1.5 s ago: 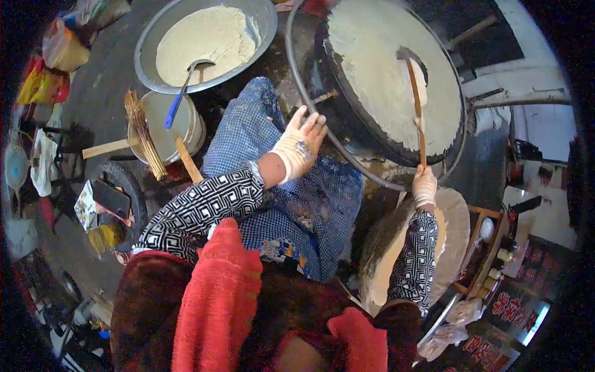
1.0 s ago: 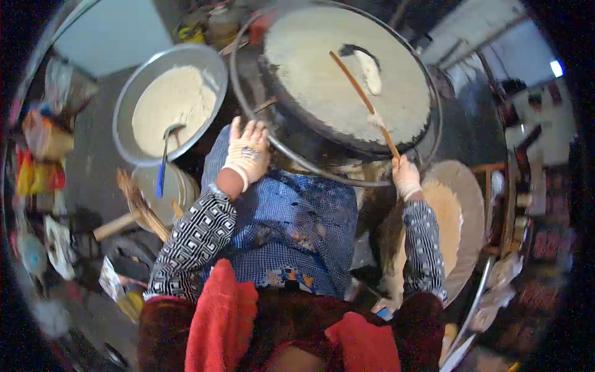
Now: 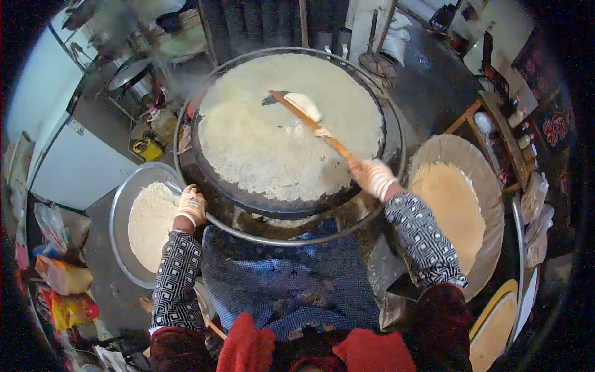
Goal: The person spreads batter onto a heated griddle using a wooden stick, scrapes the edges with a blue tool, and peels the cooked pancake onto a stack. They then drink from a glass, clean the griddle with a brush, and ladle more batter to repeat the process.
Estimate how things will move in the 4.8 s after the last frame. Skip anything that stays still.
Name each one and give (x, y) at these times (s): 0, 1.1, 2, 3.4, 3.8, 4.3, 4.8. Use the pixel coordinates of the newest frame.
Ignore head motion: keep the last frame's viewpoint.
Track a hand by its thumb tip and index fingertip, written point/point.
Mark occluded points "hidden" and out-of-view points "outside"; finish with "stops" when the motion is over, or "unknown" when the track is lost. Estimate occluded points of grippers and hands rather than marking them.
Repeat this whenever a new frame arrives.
wooden spreading stick: (314, 127) (300, 152) (316, 157) (288, 172) (327, 147) (230, 197) (338, 140)
metal ladle with blue handle: (165, 270) (165, 270) (165, 270) (270, 167) (180, 202) (166, 265) hidden
round rotating griddle with metal ring: (290, 135) (275, 134) stops
left hand: (201, 213)/(200, 209) (313, 268)/(308, 248) (270, 268)/(264, 256) (300, 193)/(284, 179) (185, 223)/(193, 227) (166, 272)/(170, 271) (208, 218)/(204, 204)
right hand: (355, 173)/(354, 167) (321, 193)/(320, 182) (323, 210)/(322, 195) (307, 230)/(302, 214) (338, 200)/(337, 187) (273, 238)/(268, 224) (357, 194)/(355, 179)

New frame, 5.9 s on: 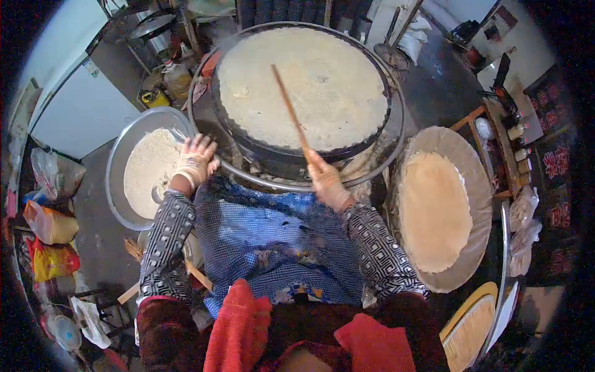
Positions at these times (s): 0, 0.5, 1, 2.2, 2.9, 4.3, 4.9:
wooden spreading stick: (292, 112) (308, 119) (301, 153) (345, 111) (329, 144) (374, 83) (352, 142)
left hand: (215, 161)/(212, 145) (261, 184)/(252, 173) (308, 206)/(302, 189) (299, 198)/(301, 188) (279, 192)/(279, 181) (205, 148)/(205, 146) (207, 143)/(206, 133)
right hand: (308, 163)/(307, 148) (323, 174)/(323, 161) (317, 177)/(306, 165) (350, 156)/(350, 145) (378, 196)/(369, 175) (390, 123)/(391, 110) (378, 209)/(376, 194)

